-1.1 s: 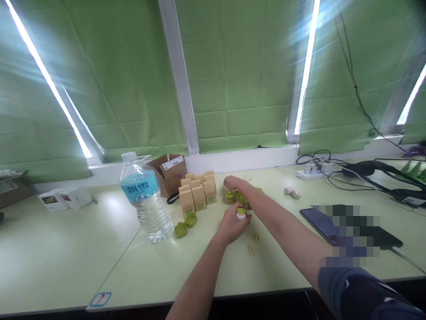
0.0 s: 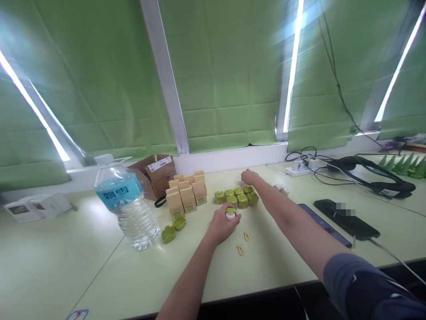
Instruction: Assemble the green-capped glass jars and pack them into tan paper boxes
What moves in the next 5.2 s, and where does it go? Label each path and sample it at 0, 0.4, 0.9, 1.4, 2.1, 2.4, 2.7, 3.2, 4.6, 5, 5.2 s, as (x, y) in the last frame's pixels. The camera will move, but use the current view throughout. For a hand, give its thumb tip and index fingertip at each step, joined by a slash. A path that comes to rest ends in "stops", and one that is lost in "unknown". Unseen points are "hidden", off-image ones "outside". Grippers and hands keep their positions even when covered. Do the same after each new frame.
green flower-shaped cap: (231, 212) (231, 211) (231, 211) (231, 211) (230, 209) (221, 205) (217, 202) (219, 204) (225, 209) (227, 211) (227, 212)
small white ball: (230, 216) (231, 216) (231, 215) (231, 215) (229, 213) (221, 210) (217, 207) (219, 208) (226, 214) (227, 216) (227, 218)
small clear glass jar: hidden hidden hidden hidden (256, 211) (249, 213) (242, 214) stops
small clear glass jar: hidden hidden hidden hidden hidden hidden hidden hidden (260, 189) (258, 218) (253, 214)
left hand: (239, 216)/(235, 211) (239, 216)/(235, 212) (239, 215)/(235, 211) (239, 216)/(235, 212) (239, 213)/(234, 210) (230, 206)/(226, 205) (226, 203)/(221, 204) (229, 204)/(222, 204) (233, 211)/(228, 211) (235, 214)/(231, 212) (236, 215)/(233, 213)
right hand: (245, 180)/(243, 179) (254, 183)/(252, 182) (244, 178)/(252, 181) (248, 183)/(249, 182) (260, 209)/(263, 211) (237, 218)/(239, 217) (235, 202)/(240, 202) (240, 196)/(244, 209) (262, 194)/(264, 197) (262, 228)/(260, 232) (256, 223)/(255, 229)

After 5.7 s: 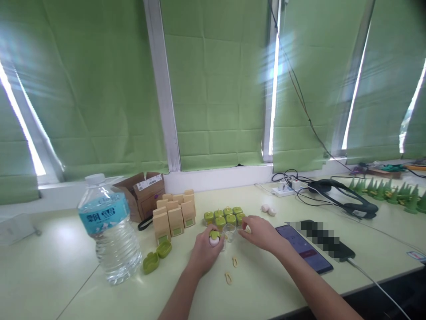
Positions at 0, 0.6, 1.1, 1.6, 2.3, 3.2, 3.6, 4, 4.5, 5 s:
green flower-shaped cap: (214, 235) (201, 227) (204, 226) (214, 232) (214, 231) (213, 230) (213, 231) (214, 231) (214, 230) (205, 226)
small white ball: (214, 240) (201, 233) (203, 232) (213, 237) (213, 237) (212, 237) (212, 236) (213, 236) (213, 236) (206, 229)
small clear glass jar: (229, 233) (217, 240) (223, 245) (238, 243) stops
small clear glass jar: (241, 231) hidden hidden (239, 240) stops
left hand: (221, 238)/(219, 236) (210, 227)/(206, 228) (212, 227)/(207, 227) (223, 236)/(219, 234) (222, 234)/(218, 232) (221, 233)/(217, 231) (222, 234)/(218, 231) (222, 233)/(218, 231) (222, 234)/(217, 231) (213, 224)/(210, 226)
right hand: (240, 230)/(244, 231) (216, 250)/(218, 243) (217, 248)/(216, 240) (232, 235)/(232, 236) (240, 229)/(244, 227) (246, 227)/(246, 228) (245, 225)/(244, 221) (247, 225)/(244, 223) (245, 218)/(243, 218) (235, 267)/(234, 253)

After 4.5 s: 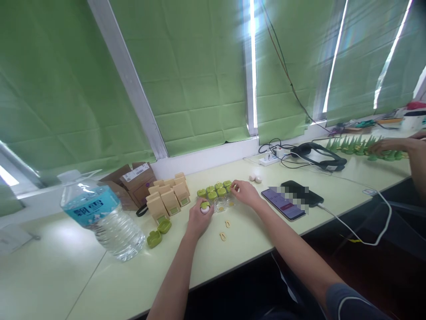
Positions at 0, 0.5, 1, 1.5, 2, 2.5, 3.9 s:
green flower-shaped cap: (205, 204) (196, 202) (197, 203) (199, 202) (200, 201) (206, 203) (205, 203)
small white ball: (205, 209) (198, 205) (206, 197) (192, 197) hidden hidden hidden
left hand: (213, 206)/(209, 205) (203, 199)/(202, 202) (202, 199)/(202, 207) (188, 197)/(189, 203) (207, 200)/(199, 197) (212, 206)/(206, 200) (211, 206)/(206, 200)
right hand: (233, 190)/(232, 190) (226, 229)/(226, 219) (225, 232)/(227, 224) (219, 221)/(225, 220) (218, 206)/(215, 203) (217, 207)/(215, 206) (217, 206)/(216, 207)

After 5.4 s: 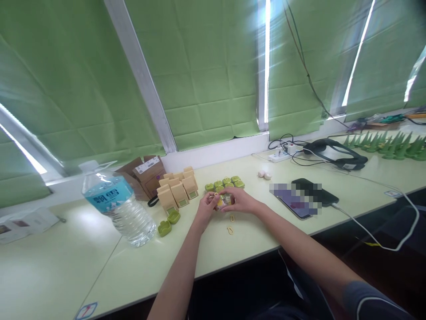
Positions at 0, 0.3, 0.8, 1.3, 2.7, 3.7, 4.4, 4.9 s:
green flower-shaped cap: (219, 201) (220, 197) (210, 194) stops
small clear glass jar: (226, 200) (226, 198) (211, 201) (212, 201) (211, 201) (211, 201) hidden hidden
green flower-shaped cap: (174, 217) (174, 217) (174, 217) (174, 217) hidden (200, 210) (214, 200) (217, 202)
small yellow clip: (232, 218) (232, 218) (232, 218) (232, 218) (232, 218) (226, 200) (222, 196) (223, 200)
left hand: (219, 195)/(218, 197) (219, 194)/(218, 196) (214, 197)/(209, 193) (209, 199)/(209, 191) (178, 202)/(178, 201) (200, 214)/(203, 205) (218, 206)/(218, 192) (222, 206)/(219, 198)
right hand: (221, 212)/(218, 197) (221, 209)/(218, 194) (230, 192)/(227, 192) (225, 204)/(223, 205) (231, 209)/(227, 210) (227, 204)/(224, 204) (223, 199)/(223, 196) (222, 202)/(223, 202)

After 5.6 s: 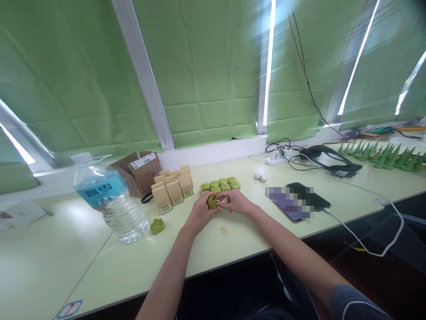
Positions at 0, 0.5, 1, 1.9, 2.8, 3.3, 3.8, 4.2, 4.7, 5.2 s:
left hand: (220, 209)/(216, 196) (217, 205)/(216, 195) (216, 205)/(214, 196) (215, 210)/(218, 197) (214, 204)/(217, 190) (214, 203)/(216, 195) (214, 202)/(216, 196) (215, 202)/(216, 198) (216, 204)/(214, 207) (215, 204)/(211, 208)
right hand: (216, 205)/(215, 203) (217, 202)/(213, 200) (217, 202)/(214, 199) (215, 206)/(215, 208) (216, 200)/(214, 193) (216, 203)/(215, 196) stops

